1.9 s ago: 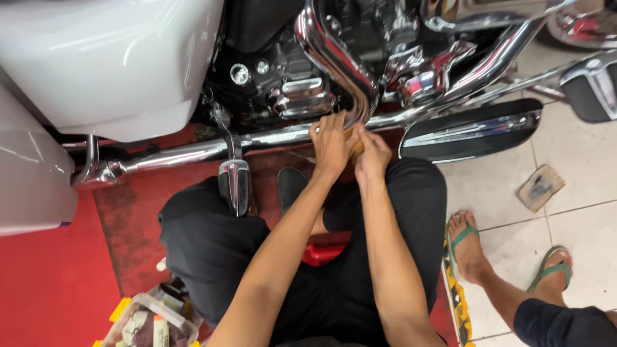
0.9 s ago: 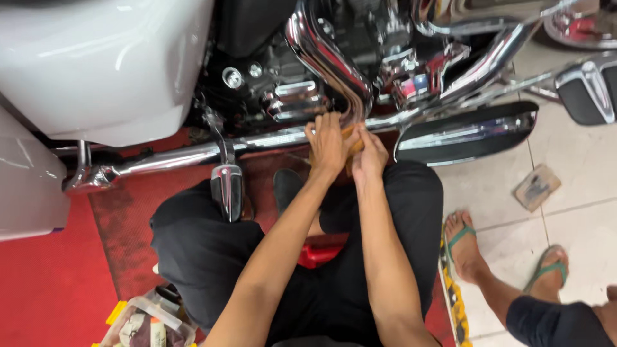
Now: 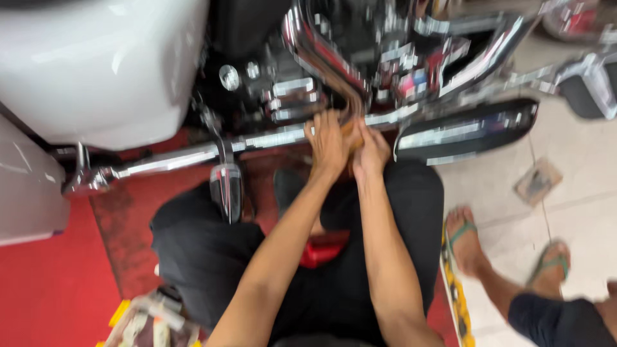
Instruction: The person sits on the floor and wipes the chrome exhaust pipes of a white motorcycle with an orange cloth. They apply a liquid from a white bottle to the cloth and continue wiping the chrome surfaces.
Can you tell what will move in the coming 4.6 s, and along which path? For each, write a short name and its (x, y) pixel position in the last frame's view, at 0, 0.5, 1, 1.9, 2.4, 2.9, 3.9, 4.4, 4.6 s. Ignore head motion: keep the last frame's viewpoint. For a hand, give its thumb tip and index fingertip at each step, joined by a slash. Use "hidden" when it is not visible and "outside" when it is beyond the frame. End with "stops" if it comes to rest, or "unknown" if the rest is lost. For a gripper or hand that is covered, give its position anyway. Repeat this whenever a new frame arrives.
orange cloth: (354, 138) (351, 142) (350, 145) stops

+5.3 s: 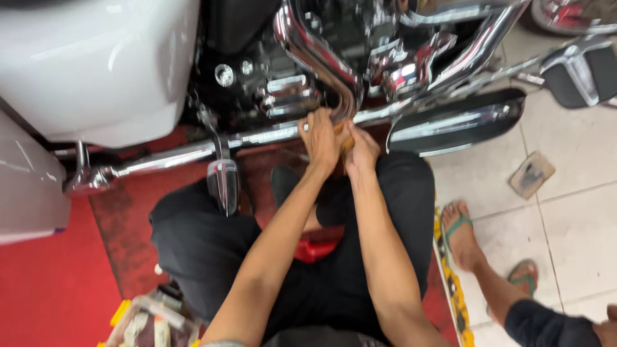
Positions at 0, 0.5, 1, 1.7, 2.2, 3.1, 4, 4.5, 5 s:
left hand: (355, 117)/(334, 100) (356, 114)/(334, 99) (353, 114)/(333, 97) (352, 113)/(334, 98) (353, 117)/(334, 103) (356, 111)/(332, 94) (356, 108)/(329, 89) (360, 107)/(333, 87) (358, 116)/(331, 92)

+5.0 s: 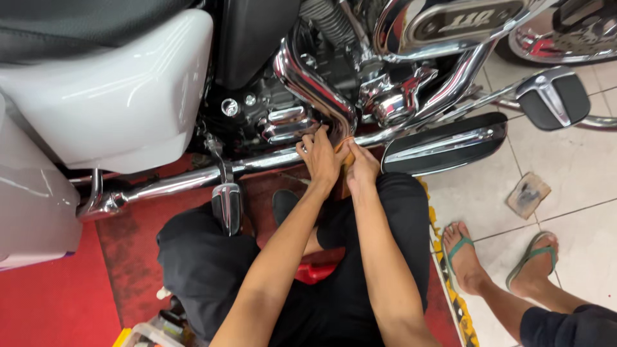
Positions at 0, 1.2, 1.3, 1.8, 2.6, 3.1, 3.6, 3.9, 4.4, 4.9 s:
orange cloth: (345, 157) (339, 164) (343, 162) (344, 162) (334, 181) (332, 235) (310, 309) outside (301, 341) (293, 246)
left hand: (351, 140)/(326, 120) (348, 141)/(326, 120) (350, 142)/(327, 120) (350, 143)/(328, 121) (341, 160)/(323, 132) (335, 222)/(330, 215) outside/(307, 324) outside outside (80, 247)/(97, 230)
right hand: (348, 138)/(347, 137) (345, 140)/(345, 138) (346, 140)/(345, 138) (348, 138)/(347, 137) (335, 157)/(334, 157) (341, 209)/(337, 205) (303, 320)/(321, 284) outside (388, 252)/(385, 218) (332, 162)/(337, 152)

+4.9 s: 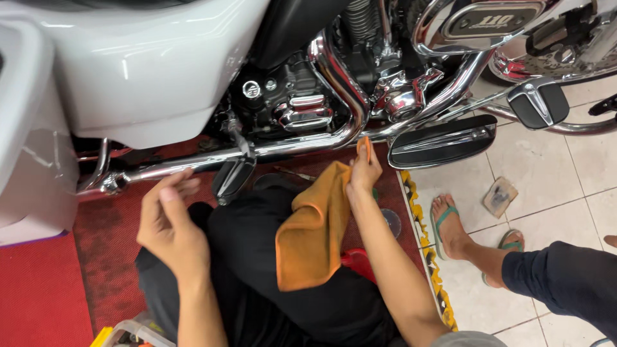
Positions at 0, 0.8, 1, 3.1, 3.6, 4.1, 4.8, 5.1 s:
orange cloth: (316, 227) (330, 174) (329, 177) hidden hidden (282, 187) (238, 295) (252, 282)
white polish bottle with black label: (156, 287) (156, 287) (156, 287) (156, 287) (144, 269) (124, 271) (241, 282) (246, 269)
small clear bottle cap: hidden hidden hidden (90, 323) (73, 322) (54, 321) outside outside
left hand: (168, 190)/(180, 176) (198, 170)/(207, 161) (195, 171)/(202, 162) (153, 305)/(143, 304) (125, 279)/(122, 277) (81, 323)/(62, 320) outside outside
right hand: (360, 146)/(363, 138) (345, 145)/(348, 140) (349, 143)/(351, 139) unknown

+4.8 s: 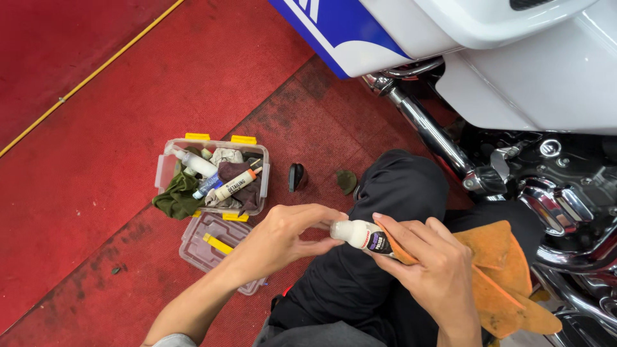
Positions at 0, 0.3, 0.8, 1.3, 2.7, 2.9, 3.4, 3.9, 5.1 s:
orange cloth: (494, 275) (497, 278) (487, 280) (491, 295) (492, 296) (493, 296) (478, 290) (459, 279) outside
white polish bottle with black label: (371, 238) (380, 237) (441, 220) (466, 238) (471, 241) (471, 237) (434, 239) (304, 215) hidden
small clear bottle cap: (339, 230) (333, 236) (390, 229) (400, 243) (405, 246) (407, 247) (393, 251) (291, 221) hidden
left hand: (336, 245)/(342, 219) (342, 241)/(340, 229) (398, 227)/(389, 223) (378, 237)/(407, 228) (378, 239)/(411, 233) (399, 255)/(393, 220) (388, 245)/(380, 199) (299, 226)/(282, 199) (490, 240)/(510, 220)
right hand: (373, 254)/(378, 213) (375, 253)/(389, 215) (467, 234)/(446, 212) (492, 243)/(465, 220) (489, 248)/(525, 230) (498, 243)/(477, 227) (463, 239)/(426, 230) (492, 262)/(477, 228) outside

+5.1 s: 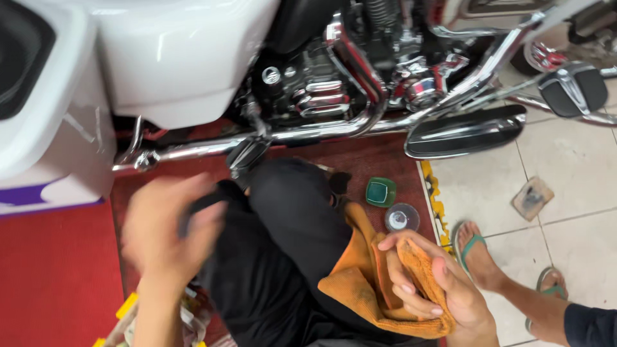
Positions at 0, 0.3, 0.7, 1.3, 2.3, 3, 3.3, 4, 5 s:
orange cloth: (376, 281) (426, 272) (464, 247) (460, 247) (320, 204) (333, 179) (345, 167) (352, 161) (354, 148)
left hand: (220, 212)/(201, 191) (367, 147)/(393, 118) (370, 126)/(396, 114) (384, 143)/(408, 122) (235, 173)/(323, 158) (177, 162)/(226, 129) (195, 148)/(232, 120) (219, 149)/(245, 124) (267, 118)/(238, 92)
right hand: (445, 259)/(383, 247) (489, 240)/(434, 232) (521, 221)/(474, 216) (528, 211)/(479, 205) (325, 169)/(323, 154) (365, 133)/(366, 128) (362, 126)/(368, 121) (369, 131)/(370, 132) (371, 124)/(371, 125)

